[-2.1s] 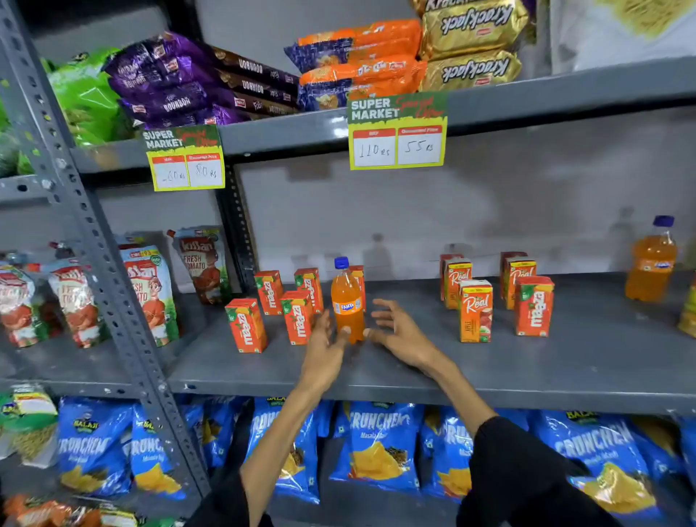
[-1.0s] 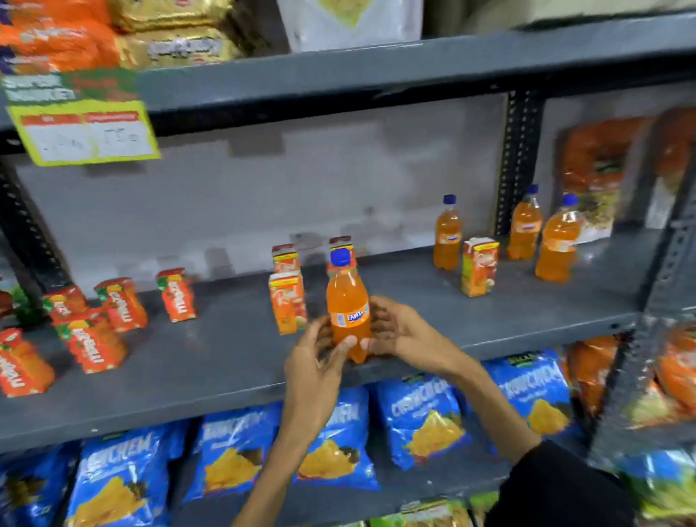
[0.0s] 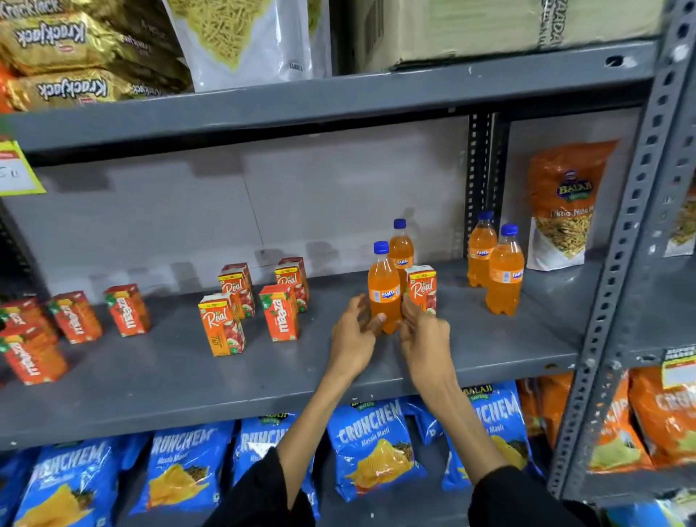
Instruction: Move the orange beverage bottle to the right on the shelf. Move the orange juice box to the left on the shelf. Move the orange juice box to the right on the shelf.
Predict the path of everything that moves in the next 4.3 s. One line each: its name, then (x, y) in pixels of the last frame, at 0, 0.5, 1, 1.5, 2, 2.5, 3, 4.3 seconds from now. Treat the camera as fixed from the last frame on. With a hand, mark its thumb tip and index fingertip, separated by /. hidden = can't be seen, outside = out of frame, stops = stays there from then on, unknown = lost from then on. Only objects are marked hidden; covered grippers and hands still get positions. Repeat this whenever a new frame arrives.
orange Maaza juice box: (280, 312) (280, 312) (279, 311) (251, 344) (115, 359) (104, 340) stops
left hand: (383, 318)/(367, 296) (270, 335)/(256, 316) (274, 330)/(276, 316) (240, 359)/(241, 338) (97, 376)/(106, 357) (90, 359)/(104, 344) (99, 384)/(88, 366) (432, 312)/(418, 289)
right hand: (404, 324)/(403, 300) (288, 334)/(295, 307) (285, 332)/(292, 308) (257, 368)/(255, 338) (116, 384)/(120, 354) (105, 361)/(123, 335) (161, 371)/(155, 357) (438, 312)/(441, 289)

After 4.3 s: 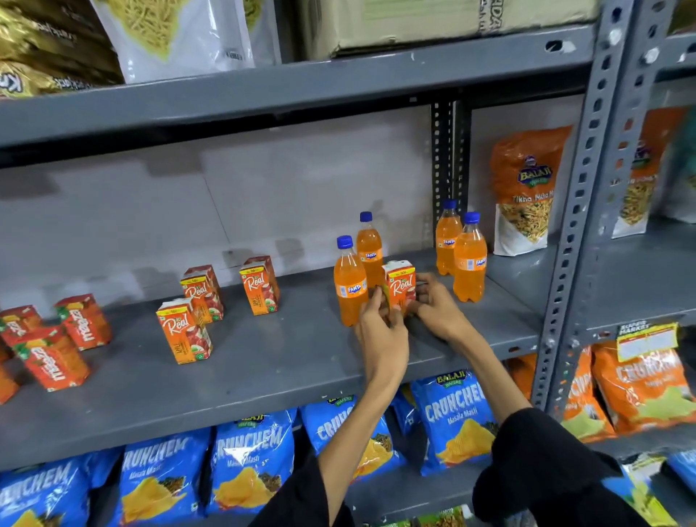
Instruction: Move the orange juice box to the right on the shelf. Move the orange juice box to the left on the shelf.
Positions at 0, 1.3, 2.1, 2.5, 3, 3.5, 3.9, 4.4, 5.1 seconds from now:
orange Real juice box: (399, 286) (256, 314) (255, 314) stops
orange Maaza juice box: (5, 384) (5, 384) (5, 384) (5, 384) outside outside outside outside outside
left hand: (397, 304)/(383, 282) (240, 330)/(241, 311) (87, 407)/(84, 382) outside outside outside outside (119, 372)/(94, 362) (201, 352)/(164, 349)
right hand: (406, 304)/(408, 281) (265, 329)/(272, 306) (139, 366)/(155, 337) (3, 389)/(54, 349) (32, 388)/(84, 355) (17, 394)/(63, 361) (2, 398)/(60, 360) (167, 361)/(196, 341) (243, 345)/(276, 327)

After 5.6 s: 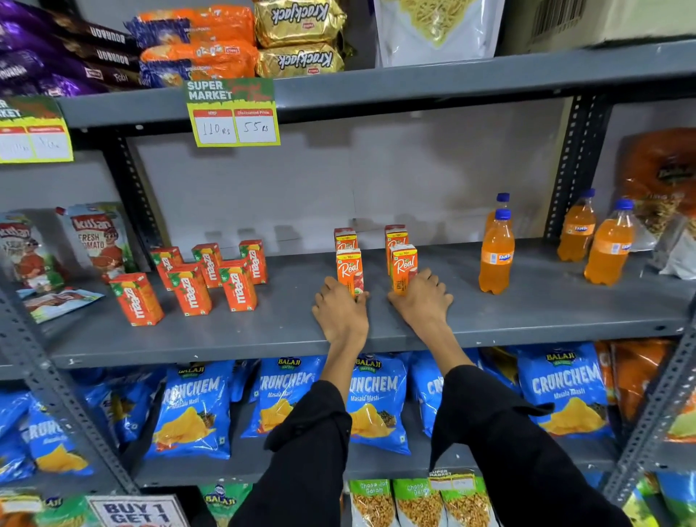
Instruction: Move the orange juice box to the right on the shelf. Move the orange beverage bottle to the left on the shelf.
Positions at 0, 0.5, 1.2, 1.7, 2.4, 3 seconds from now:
orange Fanta bottle: (497, 253) (497, 253) (497, 253) (496, 250) (515, 247) (516, 248)
left hand: (365, 293)/(336, 287) (369, 293)/(334, 288) (518, 285)/(483, 264) (527, 279)/(499, 268) (545, 276)/(512, 264) (549, 276)/(511, 264)
right hand: (388, 295)/(422, 281) (388, 292)/(423, 280) (582, 268)/(628, 253) (592, 271)/(612, 268) (588, 271)/(615, 262) (588, 271)/(622, 261)

